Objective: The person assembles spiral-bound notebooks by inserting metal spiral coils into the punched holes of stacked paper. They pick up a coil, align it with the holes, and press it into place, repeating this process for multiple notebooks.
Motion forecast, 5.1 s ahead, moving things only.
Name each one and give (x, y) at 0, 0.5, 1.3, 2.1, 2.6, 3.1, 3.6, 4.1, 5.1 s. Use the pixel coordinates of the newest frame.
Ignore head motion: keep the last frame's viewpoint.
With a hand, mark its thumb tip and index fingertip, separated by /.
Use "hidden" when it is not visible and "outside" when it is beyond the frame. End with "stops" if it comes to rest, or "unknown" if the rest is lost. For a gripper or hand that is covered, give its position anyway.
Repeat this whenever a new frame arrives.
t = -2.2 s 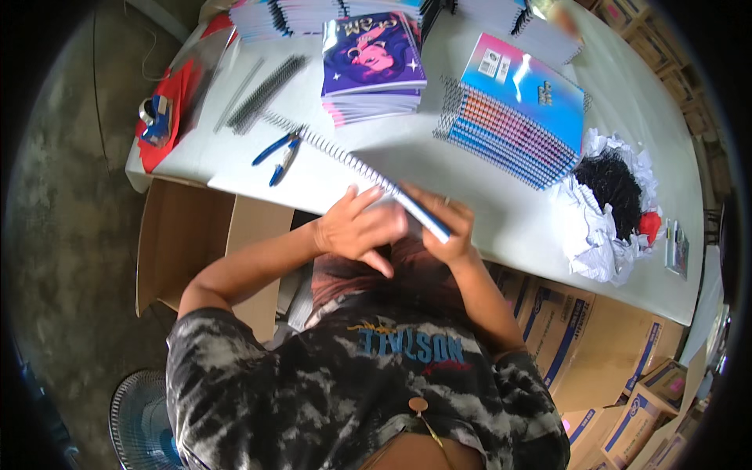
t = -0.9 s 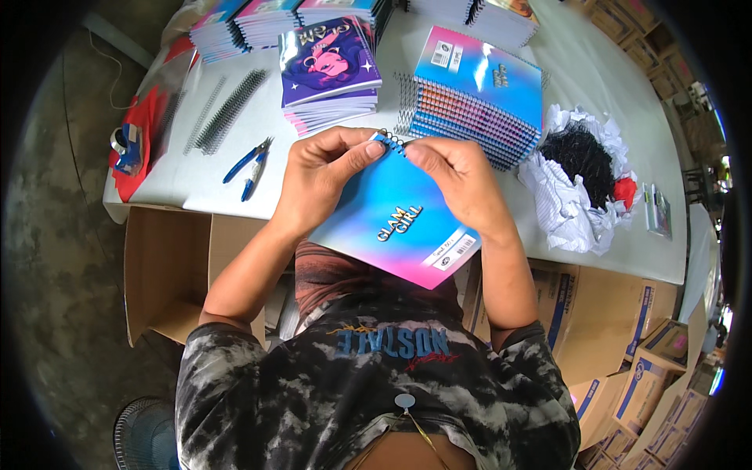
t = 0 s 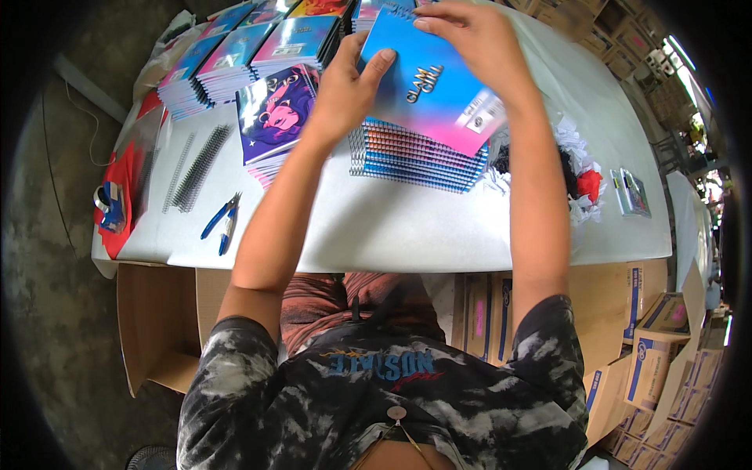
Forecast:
Glam Girl notebook: (432, 78) (430, 100) (421, 102) stops
Glam Girl notebook: (277, 113) (285, 111) (315, 187) (349, 203) (346, 194) (347, 196) (349, 191) (350, 191) (342, 234)
metal spiral coil: (441, 28) (437, 71) (429, 68) stops
metal spiral coil: hidden hidden hidden (213, 160) (220, 184) (234, 221) (225, 214) (231, 205) (244, 187)
left hand: (389, 55)/(374, 41) (376, 87)/(357, 86) (349, 252)/(347, 227) (219, 158)/(209, 155) (279, 183)/(279, 174) (263, 162)/(267, 174) (258, 157)/(264, 163) (272, 161)/(268, 164) (310, 262)/(274, 201)
right hand: (418, 33)/(420, 20) (474, 107)/(478, 106) (350, 195)/(354, 176) (378, 213)/(377, 197) (381, 197)/(378, 179) (384, 199)/(378, 183) (384, 198)/(380, 176) (384, 199)/(380, 181) (368, 237)/(358, 220)

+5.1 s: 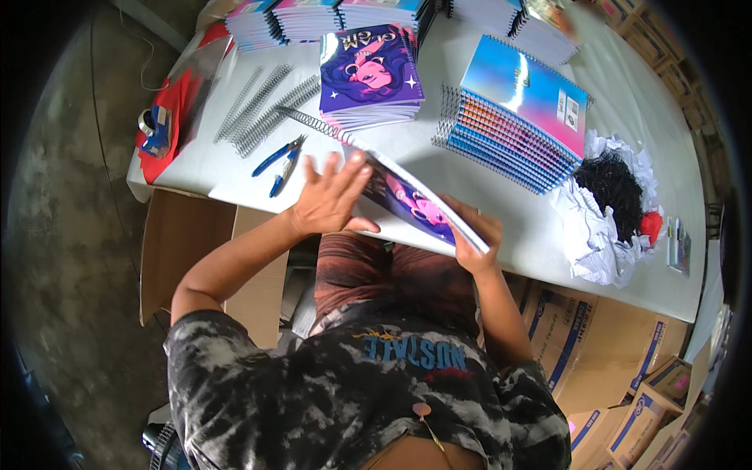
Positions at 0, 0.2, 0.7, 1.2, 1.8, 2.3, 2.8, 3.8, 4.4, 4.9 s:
Glam Girl notebook: (417, 202) (394, 206) (383, 218) (371, 212) (358, 204) (349, 189) (391, 161) (555, 46) (532, 86) (532, 86)
Glam Girl notebook: (369, 67) (369, 67) (369, 67) (369, 67) (369, 67) (369, 67) (369, 67) (369, 67) (372, 72) (421, 181)
metal spiral coil: (320, 126) (308, 134) (316, 172) (319, 172) (330, 178) (343, 169) (406, 159) (540, 106) (521, 115) (521, 115)
left hand: (373, 223)/(351, 148) (356, 211)/(308, 133) (368, 220)/(315, 152) (374, 279)/(375, 219) (392, 282)/(401, 239) (403, 287)/(405, 224) (415, 243)/(386, 174) (467, 46)/(436, 24) (358, 122)/(365, 95) (360, 171)/(358, 142)
right hand: (444, 214)/(440, 193) (422, 230)/(423, 206) (411, 236)/(408, 211) (405, 227)/(403, 201) (393, 226)/(386, 198) (381, 229)/(378, 193) (373, 245)/(401, 171) (617, 125)/(635, 122) (486, 163)/(513, 145) (463, 192)/(461, 169)

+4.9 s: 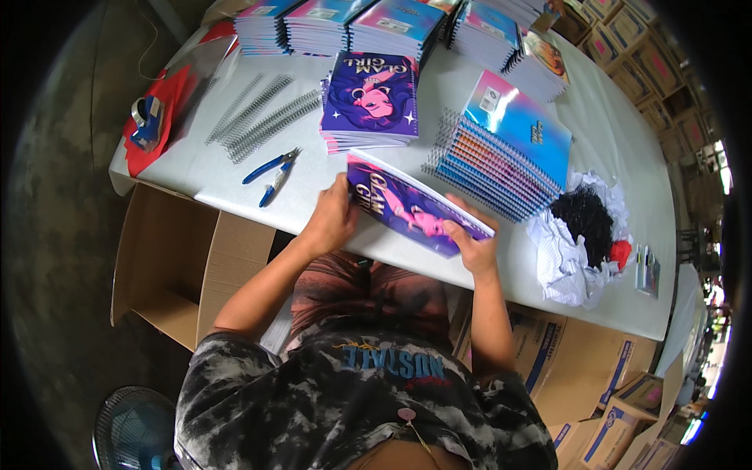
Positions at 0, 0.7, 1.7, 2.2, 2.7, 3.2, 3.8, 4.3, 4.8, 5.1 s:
Glam Girl notebook: (414, 207) (426, 190) (425, 197) (414, 200) (405, 207) (385, 229) (376, 227) (370, 214) (347, 209) (338, 197)
metal spiral coil: hidden (294, 138) (343, 146) (350, 141) (346, 147) (310, 161) (314, 177) (329, 172) (326, 189) (326, 179)
left hand: (350, 192)/(352, 164) (313, 123)/(323, 115) (366, 134)/(367, 119) (358, 154)/(366, 130) (363, 176)/(369, 125) (357, 227)/(333, 158) (374, 266)/(372, 203) (379, 271)/(384, 198) (386, 261)/(373, 188) (398, 282)/(394, 203)
right hand: (448, 219)/(449, 198) (458, 212)/(462, 192) (457, 213)/(457, 195) (446, 219)/(445, 201) (438, 222)/(435, 204) (419, 233)/(413, 213) (408, 233)/(400, 215) (399, 226)/(394, 207) (375, 236)/(376, 208) (368, 234)/(372, 200)

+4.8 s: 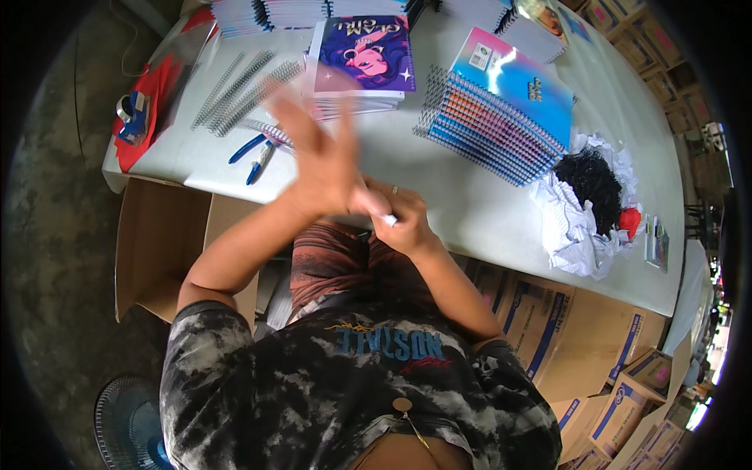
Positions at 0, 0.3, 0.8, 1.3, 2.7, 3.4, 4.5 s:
Glam Girl notebook: (335, 179) (324, 167) (401, 206) (396, 193) (519, 81) stops
Glam Girl notebook: (364, 54) (364, 54) (364, 54) (364, 54) (373, 52) (391, 158) (398, 152)
metal spiral coil: (308, 159) (309, 148) (439, 160) (438, 159) (532, 54) stops
left hand: (378, 231)/(354, 151) (392, 252)/(380, 167) (375, 141)/(378, 126) (395, 143)/(400, 135) (400, 84)/(395, 50) (337, 153)/(337, 127) (305, 107)/(309, 115)
right hand: (365, 204)/(364, 174) (359, 203)/(358, 166) (397, 144)/(399, 126) (404, 156)/(419, 145) (568, 143)/(588, 144) (433, 167)/(442, 141) (439, 166)/(440, 145)

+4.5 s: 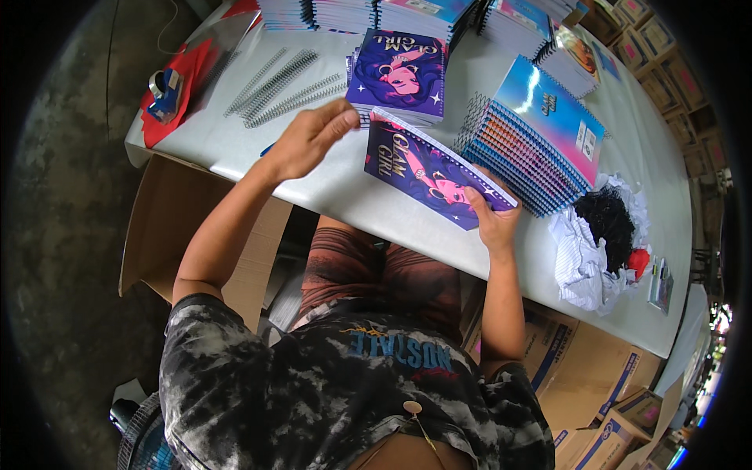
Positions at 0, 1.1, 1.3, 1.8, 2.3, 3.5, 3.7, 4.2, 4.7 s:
Glam Girl notebook: (432, 170) (426, 180) (426, 181) (417, 186) (396, 214) (391, 221) (379, 186) (439, 222) (432, 224)
metal spiral coil: (323, 127) (357, 120) (356, 123) (347, 105) (317, 143) (353, 179) (369, 163) (450, 194) (479, 199)
left hand: (349, 113)/(350, 121) (369, 127)/(377, 104) (364, 127)/(374, 101) (376, 150)/(373, 86) (351, 207)/(315, 128) (408, 273)/(419, 227) (412, 281)/(426, 204) (426, 226)/(434, 183) (436, 179)/(439, 168)
right hand: (469, 189)/(473, 168) (459, 199)/(459, 180) (456, 204)/(457, 184) (449, 209)/(446, 187) (423, 228)/(424, 205) (399, 226)/(399, 199) (408, 222)/(411, 191) (417, 243)/(456, 173) (451, 196)/(459, 182)

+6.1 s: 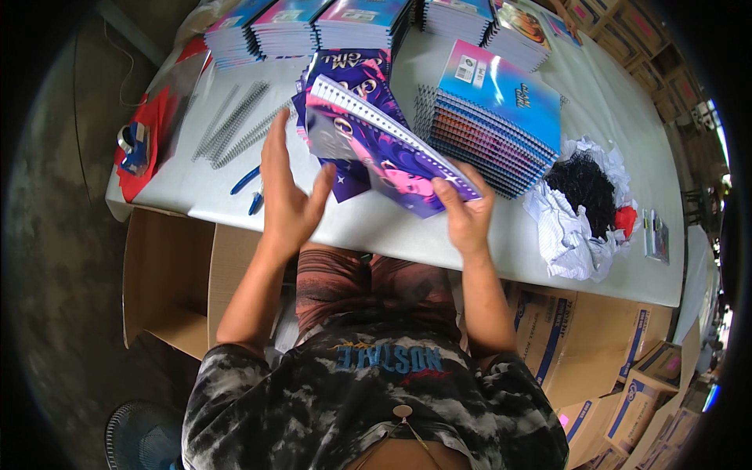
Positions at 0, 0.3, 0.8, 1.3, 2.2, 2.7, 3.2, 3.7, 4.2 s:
Glam Girl notebook: (385, 150) (398, 193) (404, 185) (404, 189) (406, 189) (407, 191) (405, 192) (404, 197) (399, 200)
metal spiral coil: hidden hidden (259, 111) (264, 154) (269, 176) (272, 189) (284, 200) (269, 183) (285, 161)
left hand: (341, 174)/(305, 121) (356, 190)/(352, 164) (270, 114)/(268, 108) (317, 147)/(315, 167) (322, 146)/(320, 153) (324, 138)/(322, 169) (330, 131)/(314, 163) (335, 136)/(320, 155) (319, 160)/(327, 148)
right hand: (435, 180)/(435, 163) (430, 209)/(428, 188) (439, 201)/(438, 180) (440, 206)/(440, 186) (440, 207)/(441, 187) (439, 212)/(439, 193) (437, 212)/(434, 193) (441, 217)/(437, 200) (434, 219)/(431, 202)

